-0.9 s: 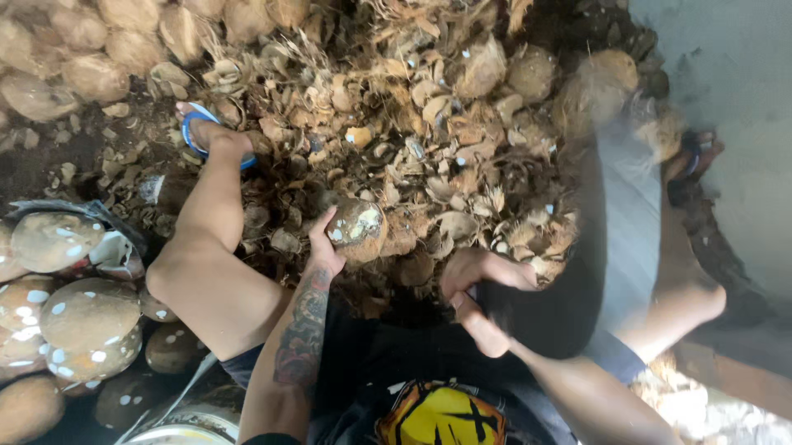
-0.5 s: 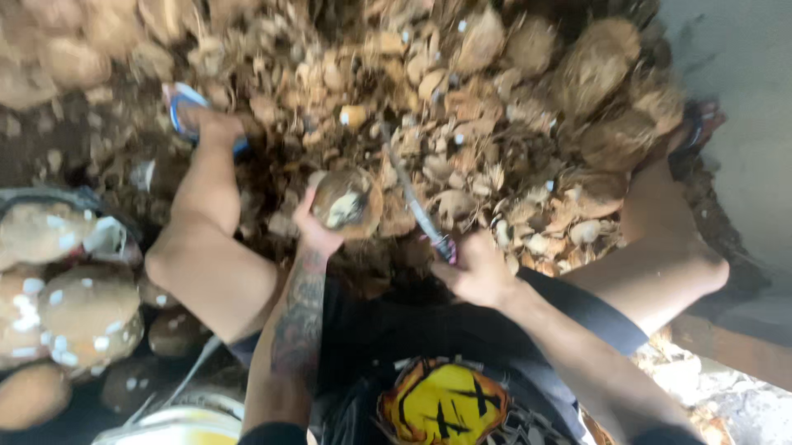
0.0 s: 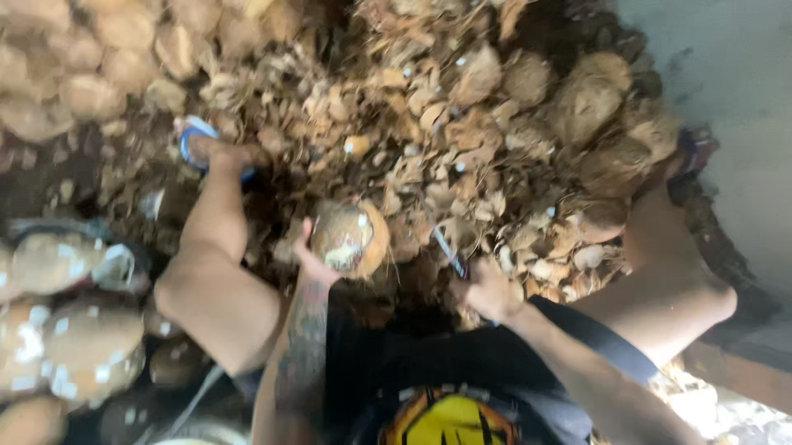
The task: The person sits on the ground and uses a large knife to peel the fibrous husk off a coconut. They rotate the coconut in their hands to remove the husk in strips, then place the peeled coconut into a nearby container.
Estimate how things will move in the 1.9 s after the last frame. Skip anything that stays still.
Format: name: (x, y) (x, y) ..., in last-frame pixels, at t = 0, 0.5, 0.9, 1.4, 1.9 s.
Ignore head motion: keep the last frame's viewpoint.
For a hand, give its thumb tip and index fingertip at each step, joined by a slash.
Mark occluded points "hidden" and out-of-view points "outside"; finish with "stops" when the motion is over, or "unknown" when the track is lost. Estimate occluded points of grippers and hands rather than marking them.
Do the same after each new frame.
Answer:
partly peeled coconut: (349, 239) (368, 235) (356, 209) (356, 217) (356, 218)
large curved knife: (450, 253) (415, 253) (447, 203) (453, 261) (417, 245)
left hand: (314, 199)/(337, 194) (358, 219)/(359, 214) (320, 203)/(344, 191) (321, 202)/(342, 198) (328, 201)/(345, 199)
right hand: (450, 268)/(461, 293) (443, 300)/(456, 300) (423, 243)/(427, 251) (440, 285)/(443, 295) (437, 294)/(436, 291)

